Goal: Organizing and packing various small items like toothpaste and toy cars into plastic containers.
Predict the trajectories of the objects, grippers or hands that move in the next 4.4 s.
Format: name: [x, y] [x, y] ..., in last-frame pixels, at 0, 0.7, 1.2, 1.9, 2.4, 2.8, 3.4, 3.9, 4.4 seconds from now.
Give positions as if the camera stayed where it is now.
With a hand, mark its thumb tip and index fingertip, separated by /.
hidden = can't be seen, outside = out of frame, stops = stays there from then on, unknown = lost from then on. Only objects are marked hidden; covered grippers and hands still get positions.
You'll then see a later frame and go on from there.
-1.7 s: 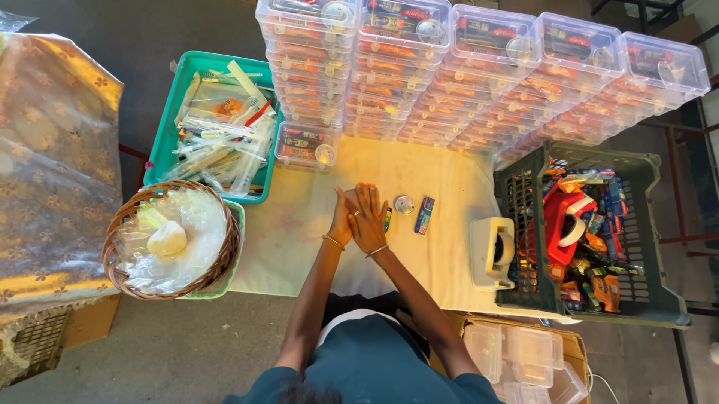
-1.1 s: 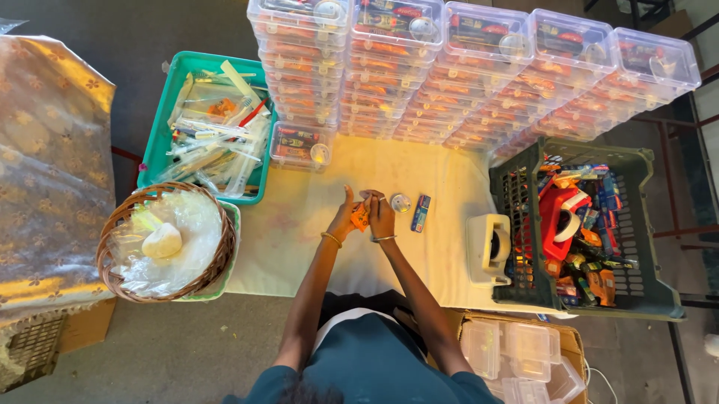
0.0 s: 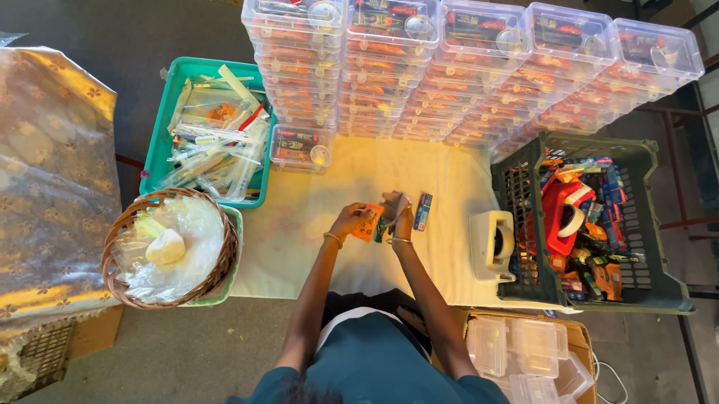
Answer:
small orange packet: [368, 222] [351, 194] [372, 220] [370, 226] [369, 230] [315, 200] [309, 202] stops
small dark green bottle: [380, 230] [380, 230] [380, 230] [380, 230] [380, 230] [380, 230] [365, 222] [353, 215] [362, 211]
small brown wiping cloth: [391, 203] [387, 196] [383, 191] [380, 201] [378, 209] [375, 212] [372, 215] [360, 215] [370, 206]
left hand: [372, 211]/[373, 208] [344, 192]/[351, 186] [369, 195]/[388, 198] [357, 190]/[379, 189] [382, 214]/[384, 220] [333, 202]/[319, 193] [360, 226]/[356, 222] [353, 204]/[351, 200] [360, 203]/[361, 196]
right hand: [401, 199]/[391, 196] [347, 213]/[345, 197] [386, 194]/[385, 184] [362, 205]/[363, 188] [379, 205]/[381, 211] [389, 209]/[391, 219] [371, 223]/[378, 210] [358, 223]/[362, 209] [368, 212]/[368, 206]

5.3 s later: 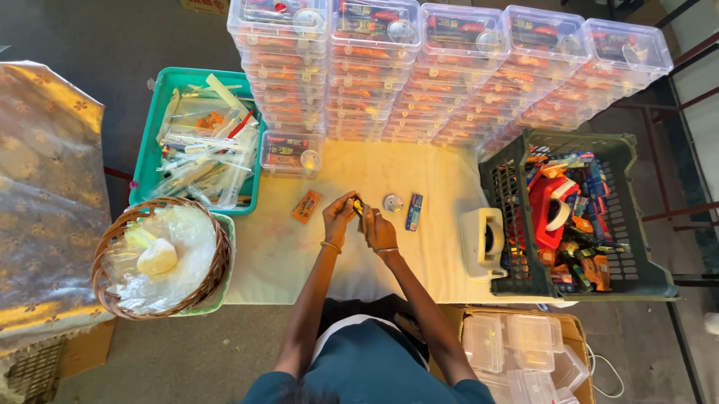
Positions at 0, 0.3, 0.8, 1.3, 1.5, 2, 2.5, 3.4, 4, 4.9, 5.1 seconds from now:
small dark green bottle: [358, 208] [362, 205] [351, 202] [371, 224] [372, 226] [354, 213] [365, 228] [361, 209] [349, 207] [348, 213] [344, 210]
small brown wiping cloth: [367, 218] [369, 224] [381, 206] [381, 217] [381, 235] [367, 227] [362, 224] [377, 209] [364, 212] [360, 228] [358, 220]
left hand: [349, 200]/[353, 192] [349, 198]/[352, 190] [347, 200]/[357, 206] [370, 218]/[369, 222] [369, 224]/[374, 214] [367, 210]/[359, 214] [361, 202]/[359, 209] [351, 203]/[353, 197] [343, 197]/[342, 202] [341, 201]/[345, 196] [332, 197]/[333, 196]
right hand: [368, 211]/[366, 209] [376, 208]/[365, 215] [386, 210]/[387, 200] [381, 207]/[382, 218] [381, 212]/[376, 230] [372, 213]/[371, 216] [370, 207]/[358, 222] [380, 204]/[380, 200] [365, 212]/[370, 198] [357, 215]/[354, 221] [352, 222]/[365, 214]

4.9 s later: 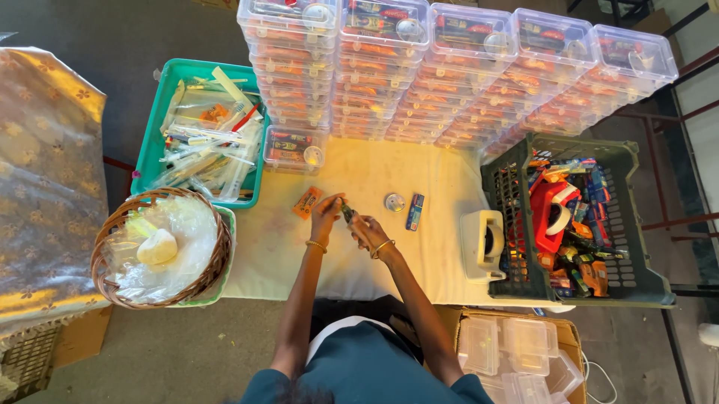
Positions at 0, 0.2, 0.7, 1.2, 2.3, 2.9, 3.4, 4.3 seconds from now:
small dark green bottle: [347, 212] [343, 209] [345, 208] [347, 218] [361, 217] [354, 218] [349, 219] [359, 221]
small brown wiping cloth: [358, 228] [357, 219] [370, 206] [364, 224] [382, 207] [358, 213] [361, 229] [381, 209]
left hand: [340, 200]/[344, 195] [331, 196]/[333, 195] [340, 204]/[348, 209] [353, 223]/[356, 215] [359, 224]/[363, 211] [357, 214]/[363, 212] [353, 220]/[358, 216] [355, 210]/[365, 215]
right hand: [356, 215]/[352, 221] [351, 222]/[364, 214] [371, 213]/[374, 207] [368, 215]/[368, 222] [393, 206]/[387, 206] [354, 220]/[360, 201] [357, 222]/[363, 229] [378, 210]/[383, 203]

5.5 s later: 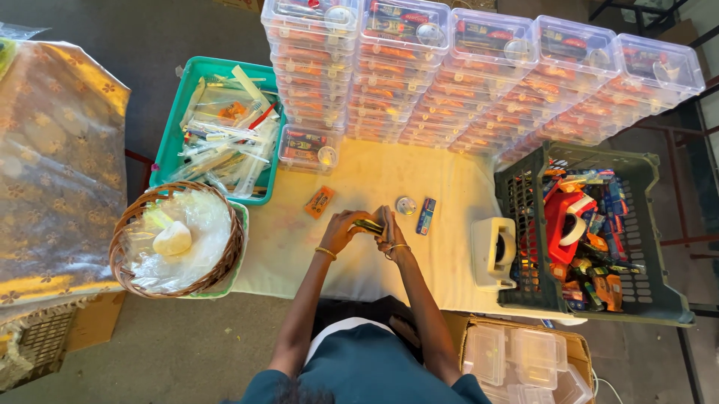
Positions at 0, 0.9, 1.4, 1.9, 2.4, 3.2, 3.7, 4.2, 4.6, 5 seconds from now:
small dark green bottle: [367, 226] [313, 219] stops
small brown wiping cloth: [382, 219] [404, 202] [360, 211] hidden hidden hidden hidden [380, 201] stops
left hand: [363, 228]/[366, 216] [318, 223]/[293, 210] [355, 215]/[360, 215] [361, 210]/[371, 208] [362, 207]/[370, 205] [363, 203]/[369, 198] [371, 206]/[379, 204] [376, 207]/[386, 204] [377, 207]/[380, 198] [377, 204]/[387, 213]
right hand: [393, 209]/[377, 225] [403, 215]/[409, 199] [356, 224]/[370, 212] [382, 213]/[383, 202] [367, 222]/[366, 212] [368, 213]/[363, 198] [374, 210]/[367, 198] [379, 208]/[372, 197] [389, 204]/[385, 191] [382, 206]/[379, 196]

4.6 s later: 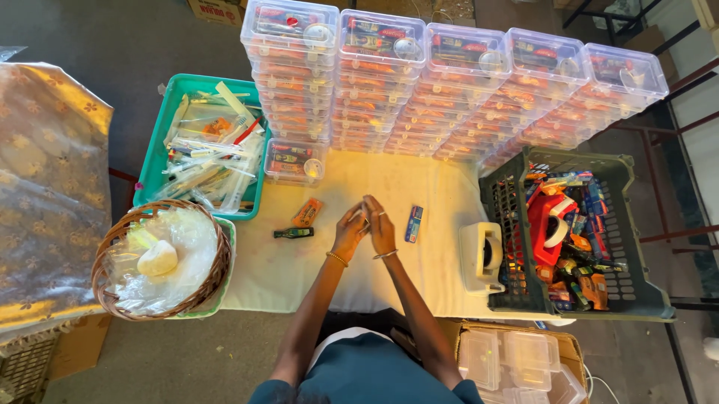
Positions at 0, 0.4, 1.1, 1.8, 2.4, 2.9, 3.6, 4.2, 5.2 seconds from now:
small brown wiping cloth: [368, 209] [370, 210] [373, 212] [364, 214] [356, 217] hidden hidden hidden [364, 227]
left hand: [365, 214]/[367, 204] [364, 210]/[375, 219] [369, 215]/[378, 218] [367, 221]/[368, 211] [355, 215]/[358, 200] [348, 210]/[364, 222] [349, 210]/[359, 227] [344, 205]/[364, 205] [351, 204]/[366, 214]
right hand: [375, 209]/[371, 198] [368, 212]/[365, 202] [372, 210]/[373, 205] [372, 216]/[364, 204] [363, 224]/[357, 211] [356, 222]/[360, 206] [354, 227]/[355, 212] [371, 219]/[373, 204] [356, 223]/[366, 203]

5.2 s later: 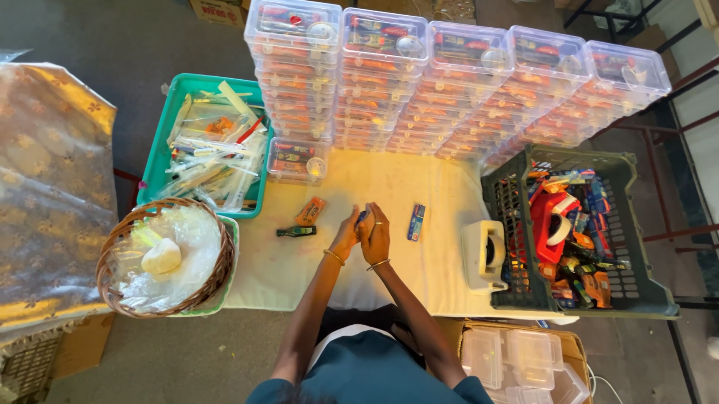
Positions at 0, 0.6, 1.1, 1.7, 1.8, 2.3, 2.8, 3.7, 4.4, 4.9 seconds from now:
small round silver tin: [363, 217] [348, 237] [300, 221] stops
blue and red toothpaste box: [416, 222] [416, 222] [409, 220] [363, 227] [361, 227] [359, 229] [357, 231] [353, 225] [366, 221] [367, 221]
small brown wiping cloth: [366, 227] [379, 232] [384, 229] [391, 225] [393, 225] [360, 225] [368, 248] [361, 237] [378, 231] [395, 217]
left hand: [353, 203]/[368, 213] [352, 226]/[352, 229] [319, 219]/[317, 215] [346, 224]/[347, 222] [342, 222]/[343, 223] [353, 223]/[354, 222] [351, 221]/[354, 215] [339, 215]/[340, 219] [362, 225]/[366, 219] [362, 218]/[368, 218]
right hand: [359, 222]/[369, 203] [379, 226]/[388, 234] [407, 237]/[419, 220] [391, 225]/[388, 218] [395, 223]/[392, 213] [362, 231]/[366, 221] [375, 222]/[368, 247] [352, 236]/[363, 218] [382, 218]/[376, 222] [388, 214]/[393, 211]

